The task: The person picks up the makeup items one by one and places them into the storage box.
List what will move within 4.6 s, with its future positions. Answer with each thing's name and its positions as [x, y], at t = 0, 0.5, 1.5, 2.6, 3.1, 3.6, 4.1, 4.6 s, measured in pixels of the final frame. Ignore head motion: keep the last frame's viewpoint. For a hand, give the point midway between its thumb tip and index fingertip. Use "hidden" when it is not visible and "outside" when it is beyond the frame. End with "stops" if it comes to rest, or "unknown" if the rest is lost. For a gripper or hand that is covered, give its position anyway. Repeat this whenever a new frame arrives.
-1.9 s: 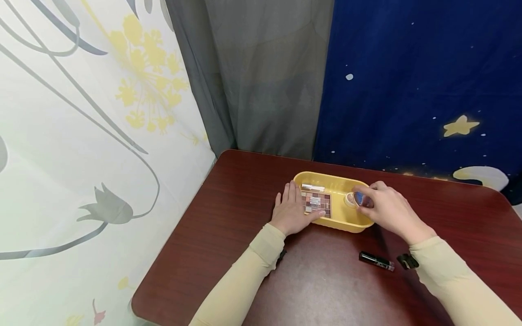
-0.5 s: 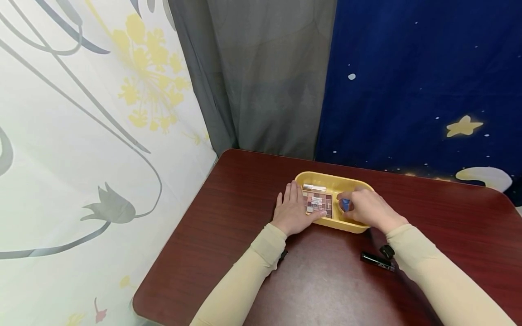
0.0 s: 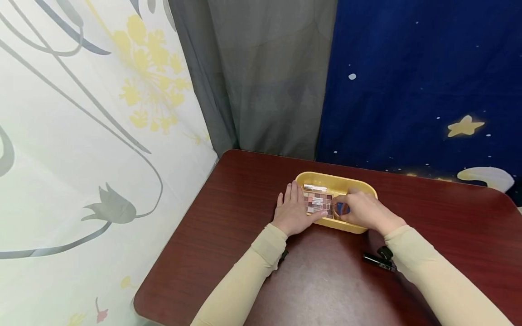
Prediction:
right hand: [333, 212] [333, 213] [331, 210] [331, 207] [332, 204] [332, 206] [339, 213] [348, 219]

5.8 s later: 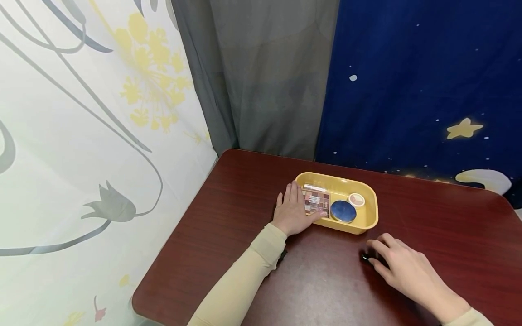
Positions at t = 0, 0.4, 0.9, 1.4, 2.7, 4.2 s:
black mascara tube: [374, 260] [375, 260] [375, 260] [374, 260] [366, 249] [357, 215]
right hand: [366, 254] [367, 258] [367, 260] [368, 263] [358, 249] [347, 216]

